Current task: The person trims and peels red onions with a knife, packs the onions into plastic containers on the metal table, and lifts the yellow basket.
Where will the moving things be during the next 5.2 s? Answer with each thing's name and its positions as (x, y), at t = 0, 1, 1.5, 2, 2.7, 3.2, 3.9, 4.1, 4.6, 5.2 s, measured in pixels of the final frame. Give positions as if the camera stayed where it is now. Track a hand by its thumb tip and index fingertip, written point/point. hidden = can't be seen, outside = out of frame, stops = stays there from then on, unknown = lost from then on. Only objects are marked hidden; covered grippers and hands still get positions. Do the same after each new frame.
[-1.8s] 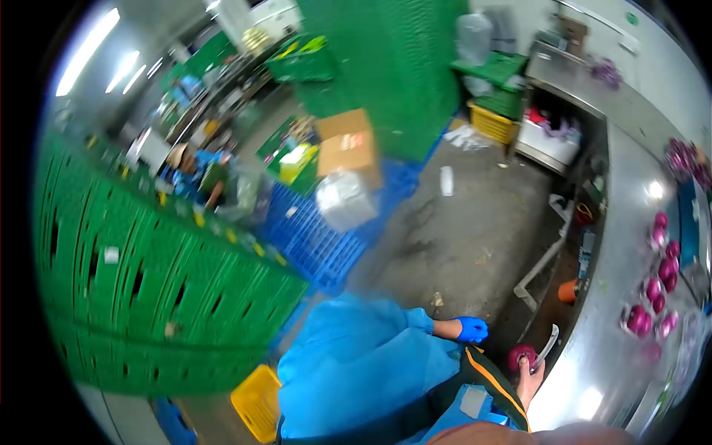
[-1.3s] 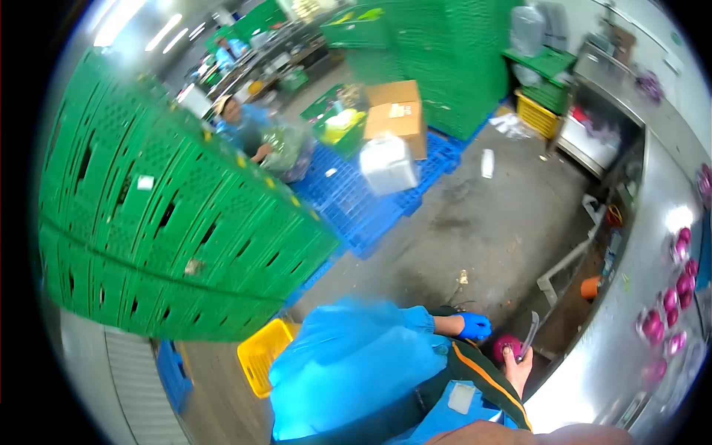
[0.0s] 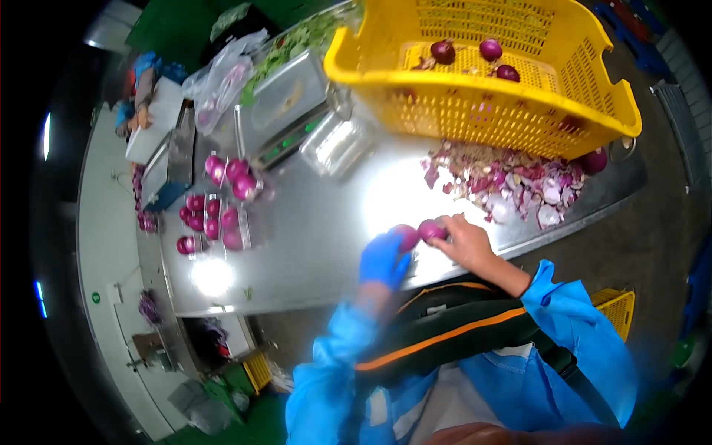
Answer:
curved knife: hidden hidden (494, 180) hidden hidden (435, 218) (401, 216) (409, 220) (428, 213) (475, 181)
peeled red onion: (404, 237) (394, 252) (394, 252) (394, 252) (394, 252) (394, 252) (394, 252) (394, 252) (394, 252) hidden
peeled red onion: hidden (499, 96) (429, 56) (437, 187) (414, 225) (251, 210) (251, 210) (251, 210) (251, 210) hidden
clear plastic container: hidden hidden hidden hidden hidden (337, 142) (336, 137) (343, 139) (371, 177) (410, 232)
left hand: (410, 253)/(406, 236) (510, 83)/(515, 80) outside/(508, 19) (413, 191)/(425, 184) (417, 256)/(419, 248) (379, 234)/(374, 229) (343, 155)/(334, 144) (352, 162)/(344, 161) (339, 178)/(328, 187) (447, 49)/(455, 27)
right hand: (433, 243)/(442, 223) (483, 188)/(480, 176) (496, 184)/(497, 178) (431, 212)/(435, 163) (415, 245)/(404, 217) (445, 235)/(443, 231) (404, 232)/(409, 228) (410, 235)/(416, 231) (426, 230)/(430, 229) (481, 195)/(483, 194)

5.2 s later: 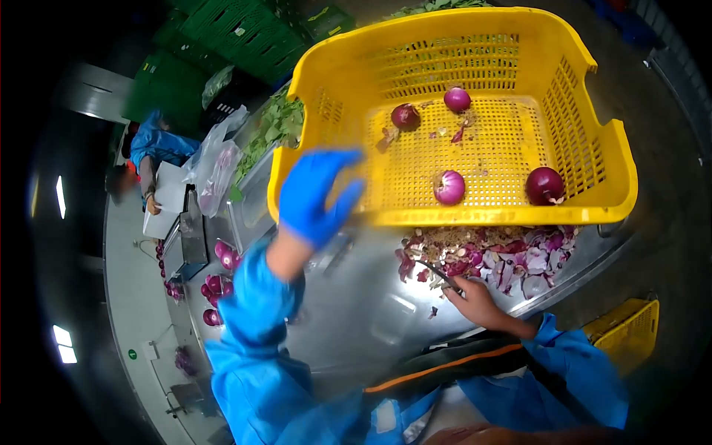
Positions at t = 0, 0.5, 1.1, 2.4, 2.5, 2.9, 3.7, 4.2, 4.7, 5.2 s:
curved knife: (442, 276) (449, 274) (459, 272) (466, 290) (465, 296) (474, 278) (475, 274) (465, 304) (475, 296) (476, 293)
large red onion: (405, 117) (401, 132) (388, 186) (430, 316) (433, 317) (438, 313) (448, 315) (442, 310) (447, 318) (451, 333)
left hand: (357, 187)/(360, 156) (403, 128)/(414, 109) (381, 194)/(404, 149) (443, 337)/(418, 287) (441, 337)/(421, 289) (435, 329)/(437, 289) (433, 305)/(452, 299) (432, 305)/(445, 293) (435, 307)/(453, 300) (447, 327)/(457, 314)
right hand: (447, 291)/(451, 287) (466, 277)/(464, 260) (470, 288)/(462, 273) (456, 319)/(465, 288) (453, 322)/(463, 288) (454, 311)/(462, 308) (456, 305)/(466, 299) (455, 314)/(462, 303) (468, 302)/(468, 285) (467, 303)/(473, 288)

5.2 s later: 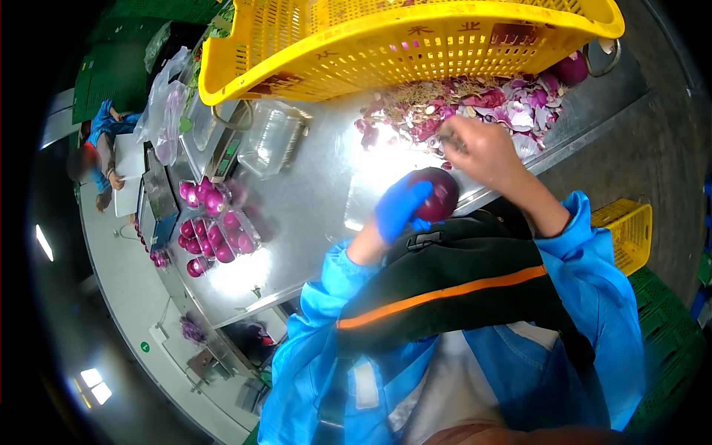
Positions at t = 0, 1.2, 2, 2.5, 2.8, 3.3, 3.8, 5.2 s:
curved knife: (454, 139) (464, 121) (471, 128) (442, 167) (444, 164) (449, 132) (459, 127) (464, 129)
large red onion: (432, 195) (402, 156) (421, 166) (398, 158) (397, 158) (407, 161) stops
left hand: (424, 182)/(436, 171) (396, 164)/(397, 136) (409, 169)/(419, 144) (394, 155)/(403, 138) (398, 158)/(405, 138) (411, 165)/(401, 141) stops
right hand: (444, 152)/(448, 133) (463, 153)/(461, 148) (460, 138)/(465, 129) (471, 168)/(469, 154) (475, 159)/(469, 147) (446, 152)/(446, 140) (455, 133)/(463, 126) (464, 135)/(468, 124)

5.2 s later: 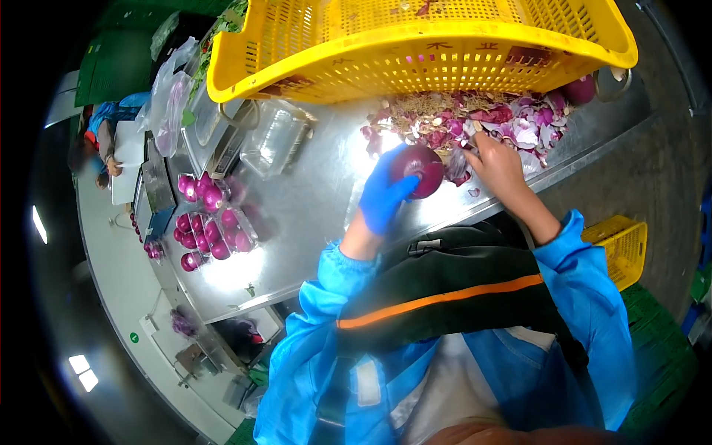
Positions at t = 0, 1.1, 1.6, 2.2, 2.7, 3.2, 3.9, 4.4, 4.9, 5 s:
curved knife: (471, 144) (451, 170) (452, 159) (457, 145) (445, 162) (414, 200) (423, 184) (462, 143) (450, 160) (454, 155)
large red onion: (416, 171) (409, 169) (414, 171) (424, 175) (416, 169) (416, 175) (422, 178) (417, 168) (409, 155) (411, 156)
left hand: (415, 175)/(411, 149) (399, 162)/(407, 146) (413, 167)/(410, 152) (428, 180)/(421, 155) (413, 168)/(416, 148) (420, 170)/(420, 159) (418, 168)/(423, 159) (413, 168)/(411, 148) (407, 161)/(399, 136) (409, 164)/(399, 137)
right hand: (471, 150)/(475, 139) (481, 170)/(474, 157) (441, 168)/(442, 150) (457, 152)/(465, 148) (445, 168)/(446, 148) (445, 172)/(446, 169) (446, 175)/(444, 158) (465, 149)/(471, 144) (474, 169)/(470, 145) (474, 167)/(470, 144)

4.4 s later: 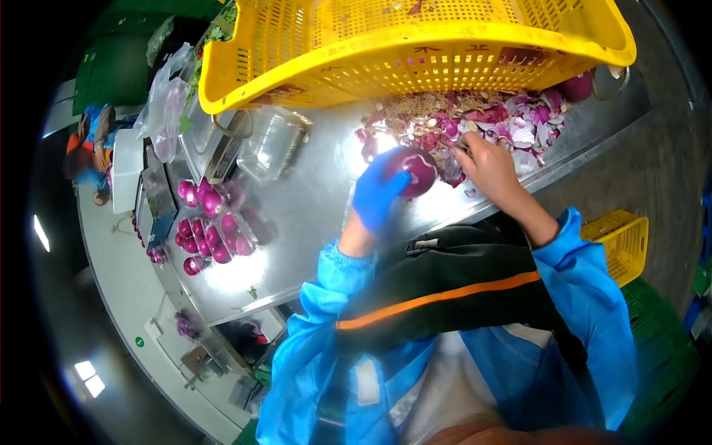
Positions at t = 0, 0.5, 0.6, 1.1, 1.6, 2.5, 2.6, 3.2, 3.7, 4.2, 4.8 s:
curved knife: (456, 145) (444, 163) (447, 158) (442, 134) (434, 149) (455, 144) (454, 143) (439, 164) (427, 153) (435, 155) (437, 124)
large red onion: (411, 172) (401, 160) (404, 161) (410, 162) (413, 165) (415, 173) (411, 171) (399, 164) (392, 166) (402, 169) (409, 172)
left hand: (406, 173)/(404, 152) (400, 167)/(391, 140) (401, 169)/(391, 142) (401, 166)/(401, 142) (403, 168)/(405, 144) (415, 177)/(408, 149) (414, 176)/(403, 148) (399, 165)/(395, 148) (399, 164)/(384, 150) (408, 169)/(398, 151) (418, 179)/(406, 149)
right hand: (460, 151)/(466, 146) (469, 171)/(464, 147) (469, 169)/(464, 147) (439, 159)/(435, 146) (443, 165)/(441, 148) (449, 153)/(456, 145) (448, 155)/(454, 144) (468, 171)/(460, 147) (442, 170)/(438, 161) (431, 167)/(431, 148) (441, 151)/(441, 135)

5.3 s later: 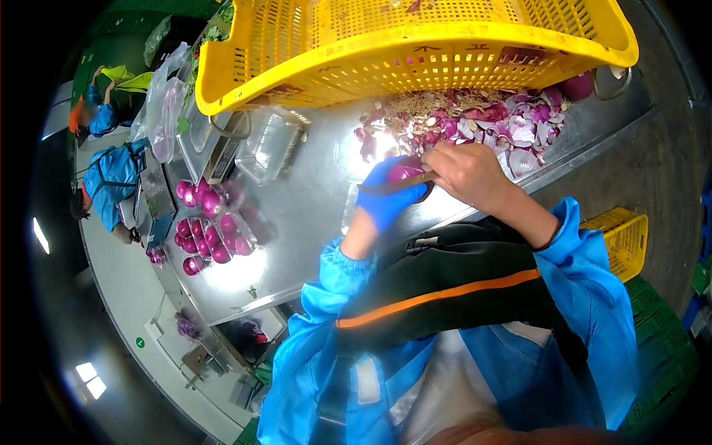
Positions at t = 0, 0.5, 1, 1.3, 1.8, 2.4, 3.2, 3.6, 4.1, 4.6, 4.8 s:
curved knife: (406, 182) (413, 178) (431, 139) (429, 140) (423, 170) (448, 145) (427, 132) (418, 136) (415, 154) hidden hidden
large red onion: (408, 179) (411, 183) (410, 170) (420, 181) (399, 177) (403, 192) (398, 173) (390, 174) (365, 198) (349, 195) (349, 195)
left hand: (425, 188)/(414, 160) (427, 193)/(415, 157) (406, 179)/(406, 136) (429, 187)/(415, 152) (401, 177)/(396, 154) (414, 214)/(408, 157) (419, 190)/(377, 129) (397, 192)/(374, 128) (379, 206)/(361, 169) outside outside
right hand: (431, 175)/(426, 159) (434, 172)/(437, 163) (431, 166)/(429, 135) (420, 165)/(424, 144) (448, 177)/(445, 161) (461, 160)/(463, 148) (425, 164)/(421, 138) (426, 168)/(417, 157) (423, 175)/(421, 169) (435, 143)/(430, 129) (442, 136)/(438, 124)

